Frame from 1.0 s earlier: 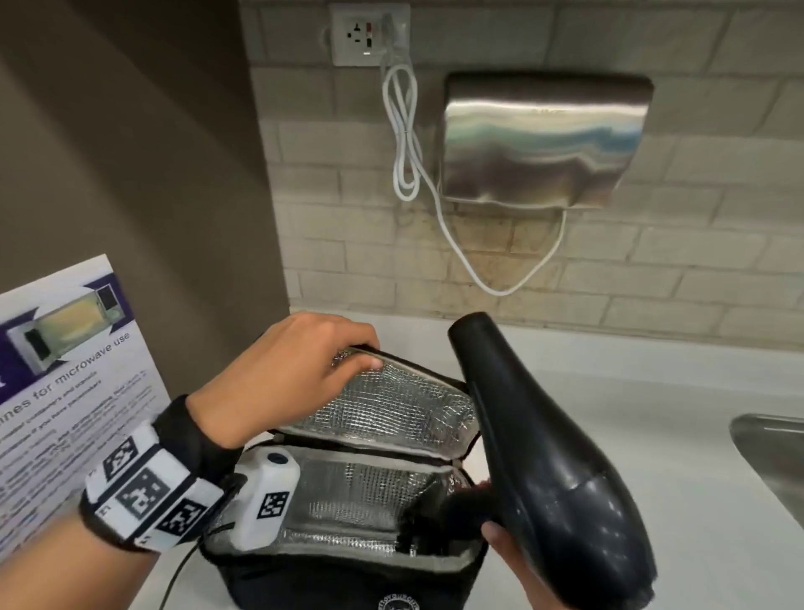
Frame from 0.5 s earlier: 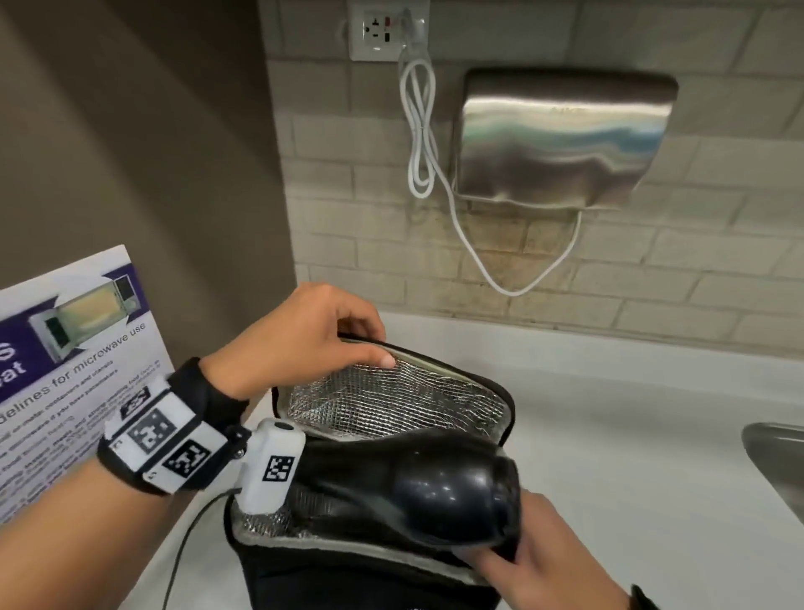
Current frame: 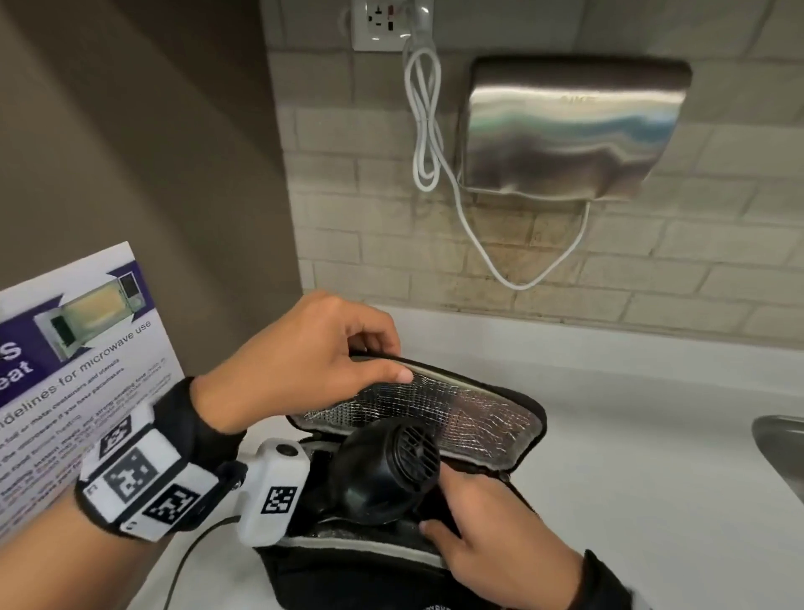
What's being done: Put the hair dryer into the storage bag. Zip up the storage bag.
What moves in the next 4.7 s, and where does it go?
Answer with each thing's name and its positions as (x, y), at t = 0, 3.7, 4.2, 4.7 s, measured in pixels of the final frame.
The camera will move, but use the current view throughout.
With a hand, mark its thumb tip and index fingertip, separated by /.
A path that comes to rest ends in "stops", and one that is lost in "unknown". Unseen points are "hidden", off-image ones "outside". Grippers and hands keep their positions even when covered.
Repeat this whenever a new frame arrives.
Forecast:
black zippered storage bag with gray strap: (396, 522) (458, 530) (471, 535) (473, 535)
left hand: (414, 377)/(399, 371) (465, 506)/(497, 481) (573, 480)/(563, 461) (546, 484)/(543, 464)

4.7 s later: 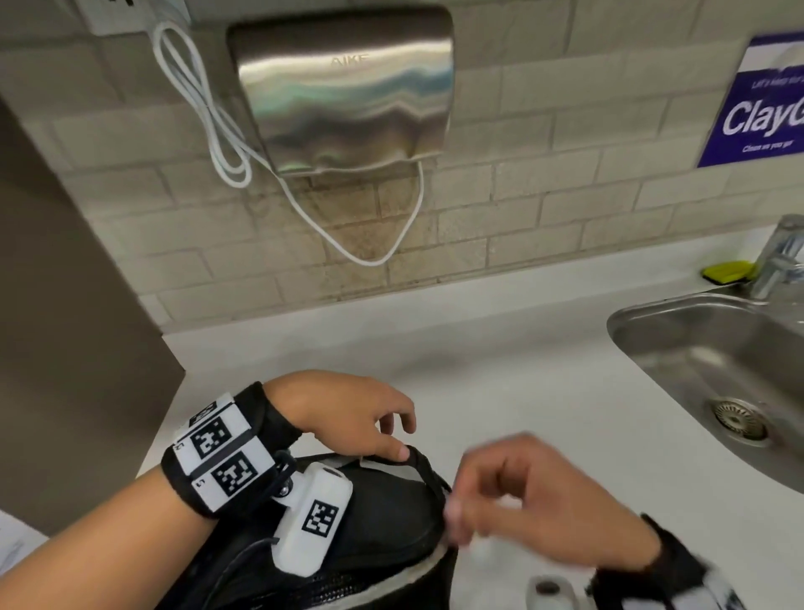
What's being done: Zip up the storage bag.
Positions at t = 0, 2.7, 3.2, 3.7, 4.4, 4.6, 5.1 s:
black zippered storage bag with gray strap: (358, 535) hidden (291, 542) (293, 545) (295, 551) (287, 554) (298, 535)

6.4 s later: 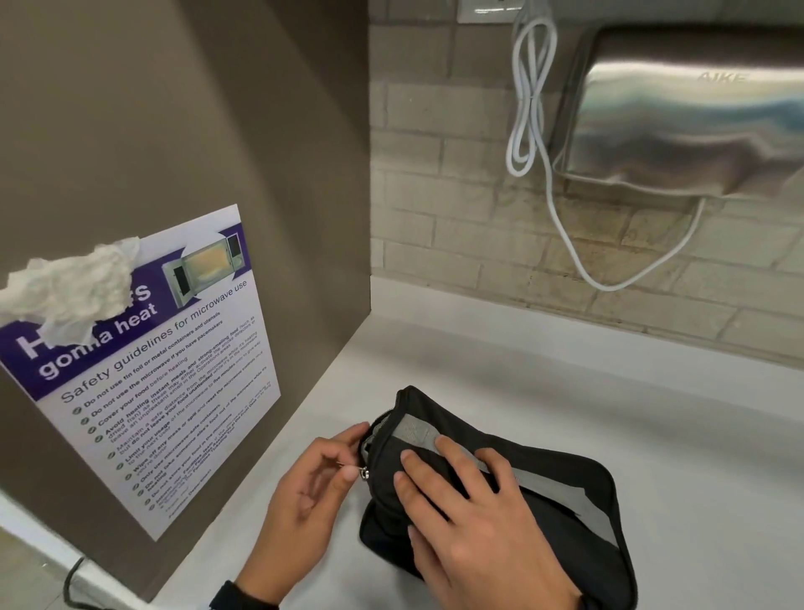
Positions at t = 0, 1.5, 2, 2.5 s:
black zippered storage bag with gray strap: (502, 509) (495, 524) (474, 535) (479, 498)
left hand: (359, 468)/(357, 475) (364, 426)/(368, 426) (331, 528)/(335, 533) (394, 502)/(388, 499)
right hand: (412, 533)/(402, 489) (375, 539)/(373, 527) (659, 595)/(645, 564) (558, 559)/(560, 535)

